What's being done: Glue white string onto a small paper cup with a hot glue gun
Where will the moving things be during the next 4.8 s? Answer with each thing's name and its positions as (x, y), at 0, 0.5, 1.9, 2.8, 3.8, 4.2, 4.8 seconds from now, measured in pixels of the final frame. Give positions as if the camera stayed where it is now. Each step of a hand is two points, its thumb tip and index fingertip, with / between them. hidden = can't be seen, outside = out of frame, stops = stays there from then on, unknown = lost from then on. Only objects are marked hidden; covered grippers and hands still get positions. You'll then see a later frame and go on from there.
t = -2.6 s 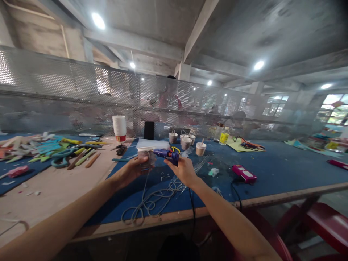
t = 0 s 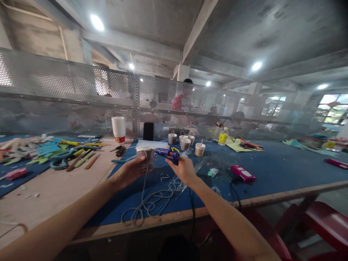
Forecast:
blue hot glue gun: (169, 154) (169, 153) (171, 151) (176, 161) (183, 163) stops
right hand: (166, 160)/(169, 156) (166, 159)/(169, 155) (168, 158)/(169, 157) (175, 160)/(183, 169) (153, 158)/(154, 158) (159, 151)/(160, 153) (159, 152)/(160, 154)

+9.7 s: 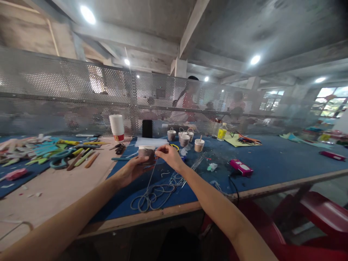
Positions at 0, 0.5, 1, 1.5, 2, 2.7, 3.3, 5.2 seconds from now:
blue hot glue gun: (184, 159) (184, 159) (179, 161) (175, 146) (174, 145) (179, 144) (168, 147) (167, 155)
right hand: (156, 152)/(157, 152) (149, 163)/(147, 162) (180, 158)/(186, 161) (177, 153)/(182, 151) (174, 154)/(181, 148) (177, 151)/(181, 146) (164, 154)/(163, 153) (162, 162)/(163, 160)

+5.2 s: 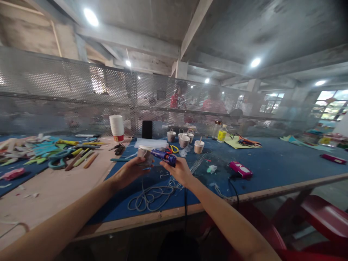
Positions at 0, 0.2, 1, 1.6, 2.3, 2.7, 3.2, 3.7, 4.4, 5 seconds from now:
blue hot glue gun: (166, 157) (166, 156) (166, 156) (167, 155) (168, 155) (168, 155) (174, 147) (176, 154) (179, 157) (184, 162)

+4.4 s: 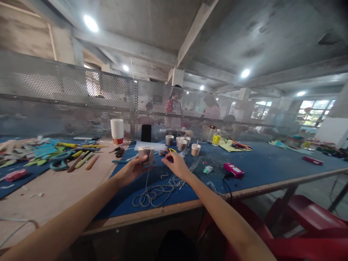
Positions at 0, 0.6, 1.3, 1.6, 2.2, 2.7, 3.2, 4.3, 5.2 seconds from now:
right hand: (163, 159)/(166, 159) (154, 158)/(156, 158) (159, 151)/(160, 153) (159, 151)/(160, 153) (160, 151)/(160, 153) (159, 152)/(160, 154) (161, 152)/(161, 153) (157, 154)/(160, 155) (150, 168)/(145, 166)

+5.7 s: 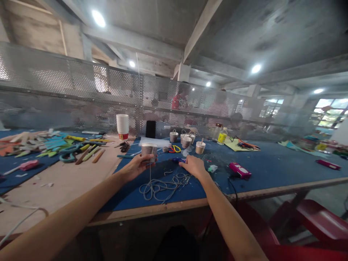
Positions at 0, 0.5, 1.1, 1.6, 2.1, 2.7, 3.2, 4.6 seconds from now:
blue hot glue gun: (179, 160) (182, 158) (181, 145) (167, 141) (165, 149) stops
right hand: (181, 163)/(187, 163) (184, 161)/(190, 166) (178, 147)/(178, 151) (164, 146)/(163, 149) (162, 154)/(163, 156) stops

